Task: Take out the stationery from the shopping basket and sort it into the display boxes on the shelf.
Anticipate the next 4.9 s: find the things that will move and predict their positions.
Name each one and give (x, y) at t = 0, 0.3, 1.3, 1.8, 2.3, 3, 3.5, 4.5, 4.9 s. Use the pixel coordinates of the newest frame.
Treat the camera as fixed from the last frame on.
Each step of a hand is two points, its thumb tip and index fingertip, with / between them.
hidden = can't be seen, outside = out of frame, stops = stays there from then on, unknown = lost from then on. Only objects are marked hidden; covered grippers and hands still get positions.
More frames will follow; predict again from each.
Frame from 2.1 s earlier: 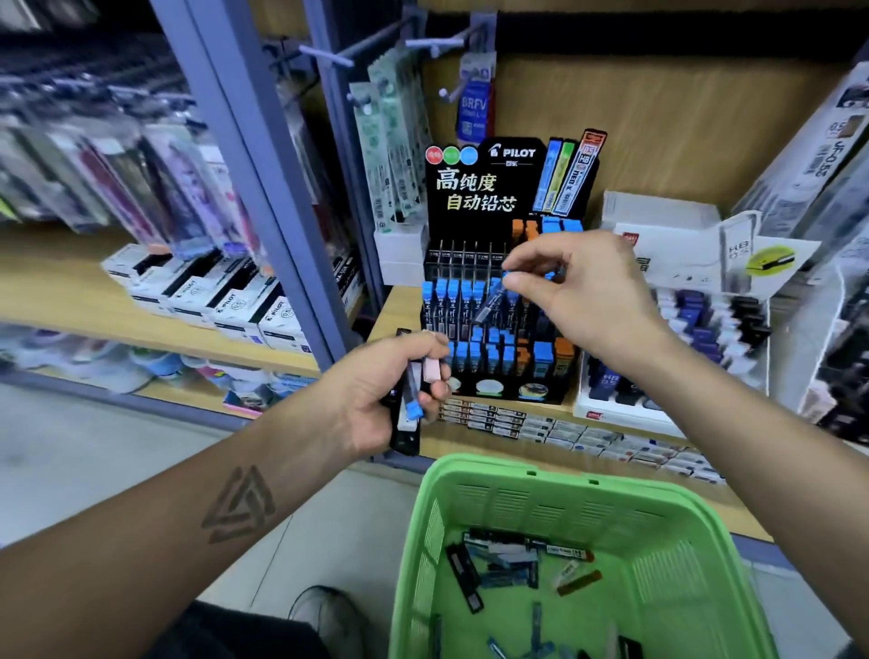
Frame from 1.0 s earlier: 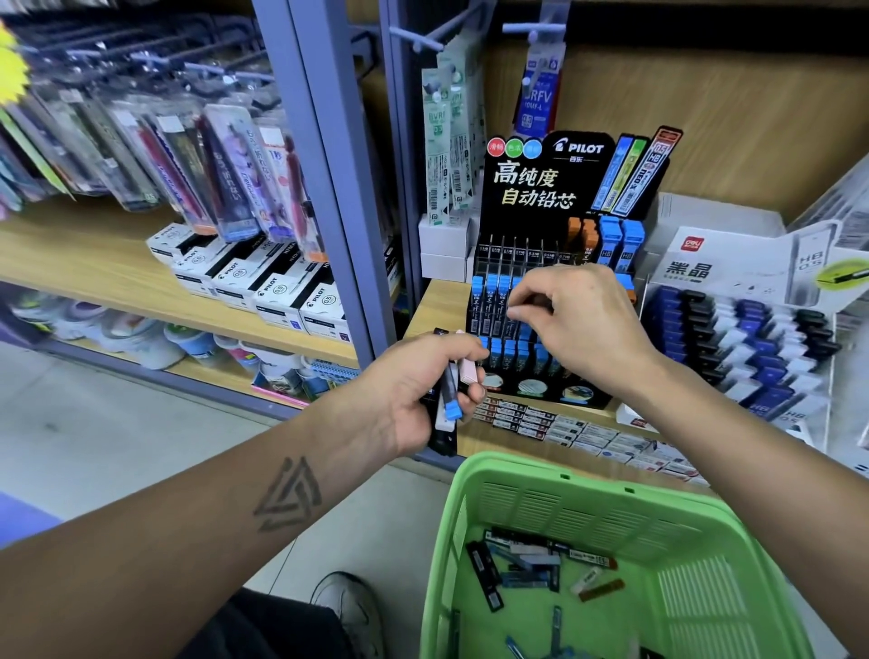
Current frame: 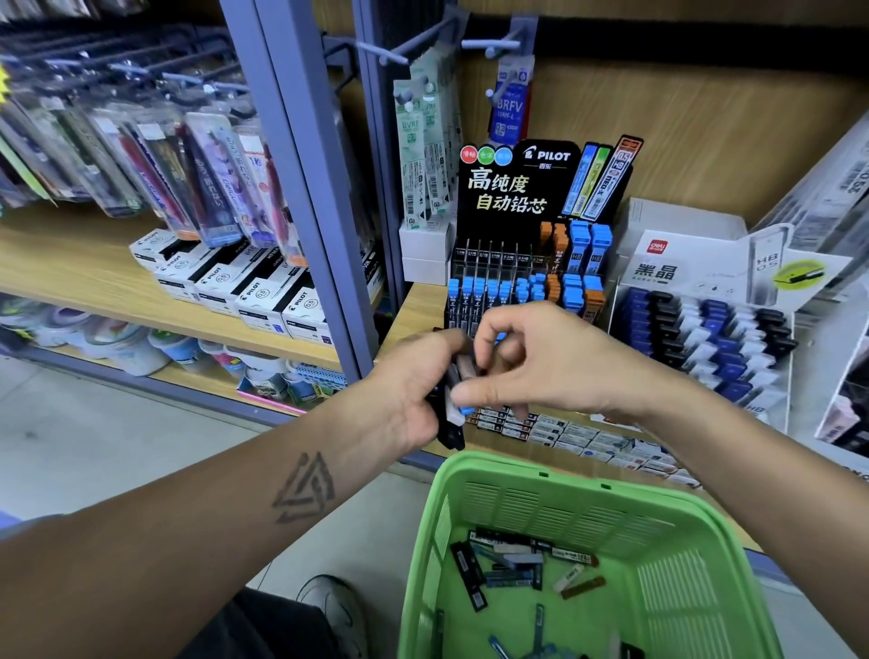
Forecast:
blue-capped clear lead case: (458, 389) (465, 367) (490, 315) (490, 316) hidden hidden hidden hidden hidden
black HB lead case: (445, 414) (439, 405) (437, 420) (438, 419) (458, 415) (517, 380) (540, 338) (740, 379) (779, 362)
black HB lead case: hidden hidden hidden hidden hidden hidden hidden (691, 346) (733, 352)
pale pink lead case: (467, 365) (465, 368) (458, 374) (459, 374) (491, 374) (509, 343) (503, 311) (649, 352) (694, 355)
translucent white lead case: hidden (447, 390) (445, 400) (446, 399) (470, 392) hidden hidden (601, 403) (641, 416)
left hand: (473, 356)/(478, 355) (459, 345)/(454, 346) (463, 365)/(461, 367) (464, 364)/(460, 363) (498, 357)/(506, 358) (512, 318)/(514, 321) (494, 299)/(497, 296) (709, 383)/(695, 339) (744, 408)/(731, 364)
right hand: (458, 401)/(482, 373) (503, 399)/(484, 379) (491, 306)/(501, 299) (484, 320)/(486, 323) (501, 327)/(481, 325) (509, 419)/(541, 375) (584, 351)/(578, 333) (795, 352)/(773, 323) (818, 364)/(803, 323)

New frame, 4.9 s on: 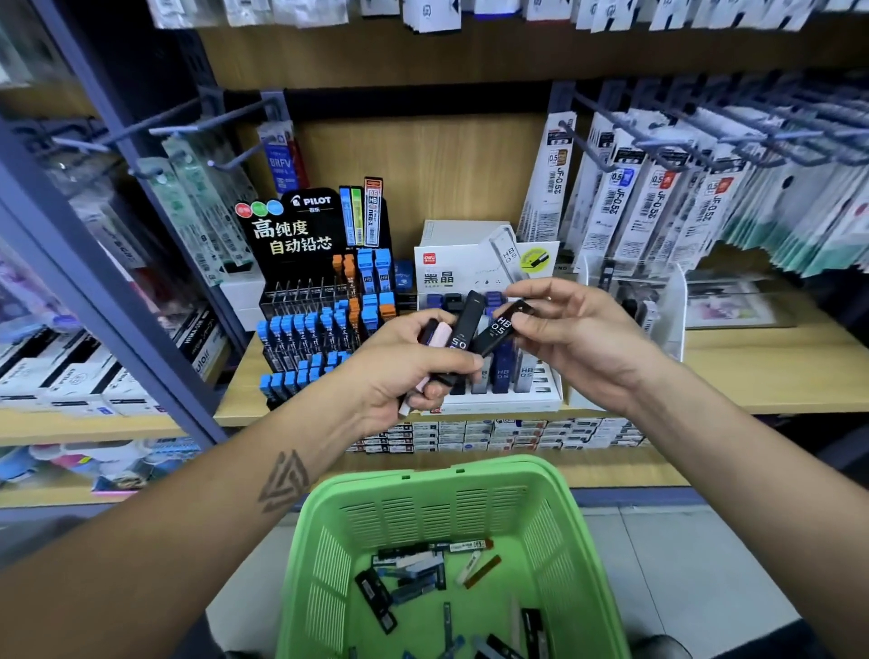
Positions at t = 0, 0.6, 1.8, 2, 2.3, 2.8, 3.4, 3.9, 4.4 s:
black HB lead case: (497, 330) (546, 312) hidden hidden hidden hidden hidden hidden hidden
black HB lead case: (463, 330) (457, 320) (504, 326) (520, 322) (556, 309) (549, 342) (544, 351) hidden hidden
pale pink lead case: (437, 340) (434, 329) (477, 346) (491, 349) (480, 372) (499, 360) (506, 361) (511, 347) (534, 330)
translucent white lead case: (410, 399) hidden (466, 403) (476, 408) (470, 405) (482, 399) (477, 406) (461, 394) (472, 385)
left hand: (476, 372)/(468, 340) (479, 337)/(463, 326) (513, 343)/(501, 335) (531, 348)/(522, 343) (503, 360)/(513, 352) (511, 360)/(513, 358) (511, 363)/(514, 352) (489, 359)/(505, 355) (509, 350)/(510, 342)
right hand: (515, 325)/(507, 297) (569, 286)/(570, 263) (525, 311)/(523, 314) (524, 320)/(529, 312) (570, 306)/(556, 299) (572, 332)/(556, 321) (562, 324)/(550, 320) (536, 361)/(523, 345) (554, 353)/(540, 312)

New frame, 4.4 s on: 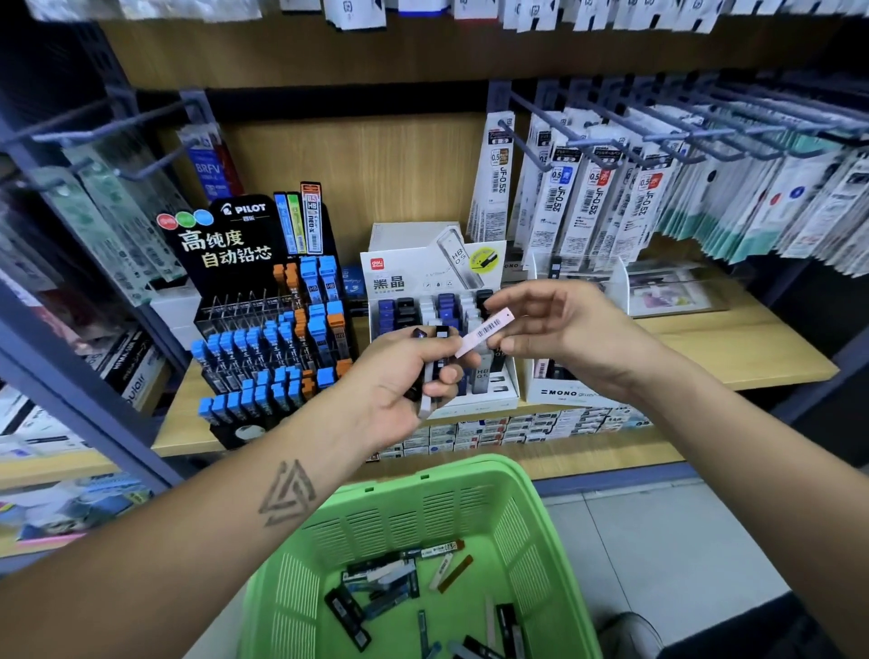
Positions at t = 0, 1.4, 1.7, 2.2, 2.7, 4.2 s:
black-capped slim lead case: hidden (505, 368) (503, 366) (500, 359) (489, 351) (579, 319)
dark slim lead case: hidden hidden hidden hidden (437, 364) (530, 374)
translucent white lead case: (426, 391) (491, 405) (489, 402) (465, 413) (438, 421) (520, 416)
left hand: (461, 353)/(462, 346) (513, 373)/(525, 365) (512, 369)/(527, 369) (503, 369)/(507, 363) (482, 386)/(465, 365) (547, 384)/(552, 376)
right hand: (505, 354)/(489, 313) (551, 305)/(549, 297) (555, 298)/(553, 285) (499, 342)/(495, 343) (512, 351)/(493, 324) (594, 316)/(584, 314)

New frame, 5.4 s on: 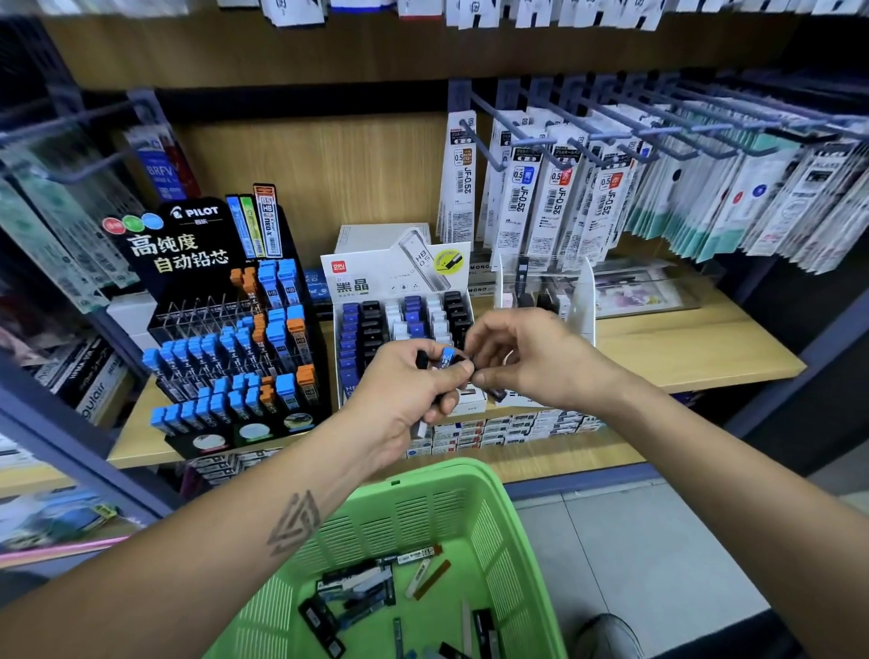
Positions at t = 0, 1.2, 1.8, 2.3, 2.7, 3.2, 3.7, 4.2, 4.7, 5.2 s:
dark slim lead case: (482, 376) (540, 274) hidden hidden hidden hidden hidden hidden hidden hidden
translucent white lead case: (422, 423) (478, 378) (440, 379) (415, 361) (431, 314) (462, 307) (522, 304) (587, 305) (565, 315) hidden
black slim lead case: hidden (452, 377) (426, 374) (402, 364) (383, 351) (401, 349) (447, 380) (479, 401) (481, 397) (493, 381)
blue-capped clear lead case: (445, 363) (478, 343) (455, 368) (410, 332) (386, 337) (408, 328) (458, 370) (498, 369) (490, 375) (479, 359)
left hand: (468, 371)/(461, 367) (485, 355)/(499, 336) (465, 360)/(468, 333) (422, 343)/(426, 313) (393, 322)/(395, 309) (442, 323)/(442, 323) (481, 352)/(488, 348) (508, 378)/(522, 357) (485, 391)/(508, 362) (489, 392)/(511, 357)
right hand: (476, 383)/(468, 361) (562, 259)/(546, 248) (463, 336)/(457, 328) (417, 376)/(431, 348) (458, 313)/(452, 316) (476, 318)/(468, 303) (548, 294)/(546, 284) (593, 297)/(597, 291) (573, 312)/(568, 307) (494, 345)/(488, 333)

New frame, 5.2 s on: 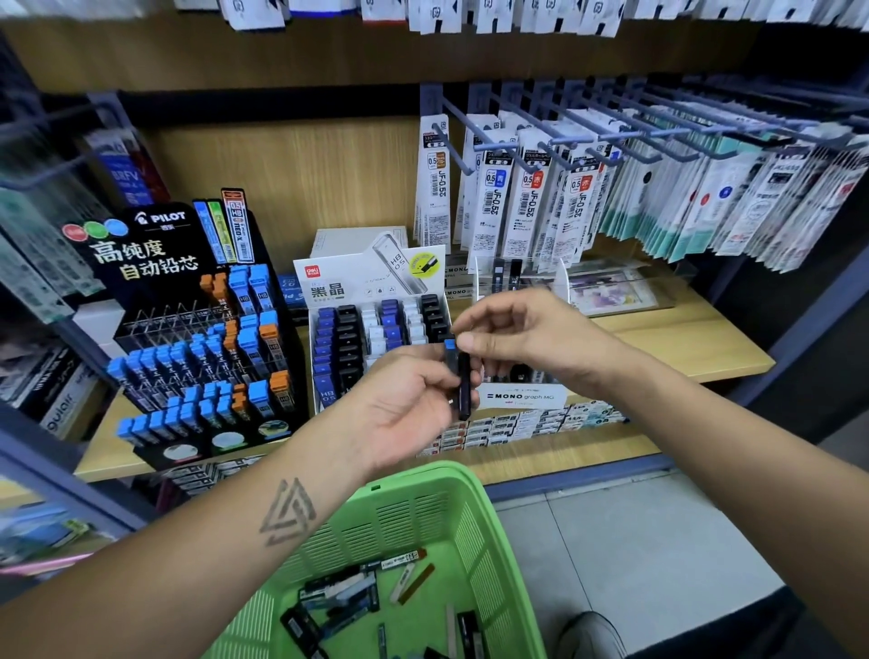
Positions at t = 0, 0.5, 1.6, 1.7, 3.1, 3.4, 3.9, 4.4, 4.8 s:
black slim lead case: (464, 385) (466, 377) (515, 274) (515, 276) hidden hidden hidden hidden hidden
blue-capped clear lead case: (451, 363) (442, 362) (446, 349) (445, 346) (150, 371) (153, 376) hidden hidden hidden
left hand: (461, 395)/(482, 360) (461, 381)/(464, 356) (452, 355)/(466, 346) (450, 355)/(466, 349) (130, 432)/(145, 404) (130, 435)/(143, 413) (123, 432)/(137, 418) (213, 508)/(223, 507) (299, 613)/(296, 597)
right hand: (465, 348)/(459, 336) (473, 366)/(464, 348) (533, 263)/(519, 249) (515, 268)/(494, 255) (152, 357)/(149, 353) (150, 370)/(153, 371) (194, 379)/(181, 384) (269, 496)/(265, 500) (409, 596)/(397, 574)

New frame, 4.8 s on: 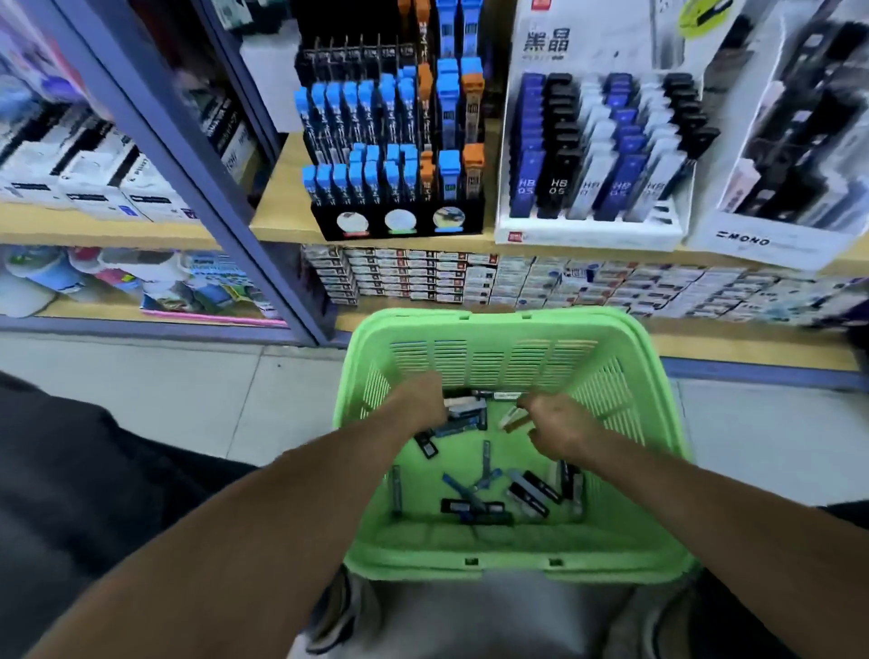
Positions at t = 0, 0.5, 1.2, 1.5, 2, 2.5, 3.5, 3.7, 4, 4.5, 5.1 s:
bunch of assorted lead cases: (462, 412) (462, 412) (470, 423) (475, 418) (456, 412) (458, 405) (464, 418) (465, 418) (459, 423) (457, 413) (473, 376)
left hand: (435, 412)/(430, 399) (436, 431)/(406, 413) (440, 438)/(431, 414) (471, 429)/(462, 433) (472, 423)/(465, 429) (433, 413)/(438, 395) (475, 410)/(453, 413) (480, 416)/(455, 414) (481, 419)/(462, 428) (481, 407)/(474, 411) (491, 354)/(487, 358)
right hand: (537, 429)/(524, 409) (528, 429)/(514, 397) (500, 440)/(514, 427) (497, 445)/(501, 445) (461, 456)/(455, 439) (499, 419)/(491, 401) (464, 438)/(470, 441) (467, 436)/(468, 428) (471, 431)/(472, 419) (491, 419)/(478, 400) (488, 396)/(497, 392)

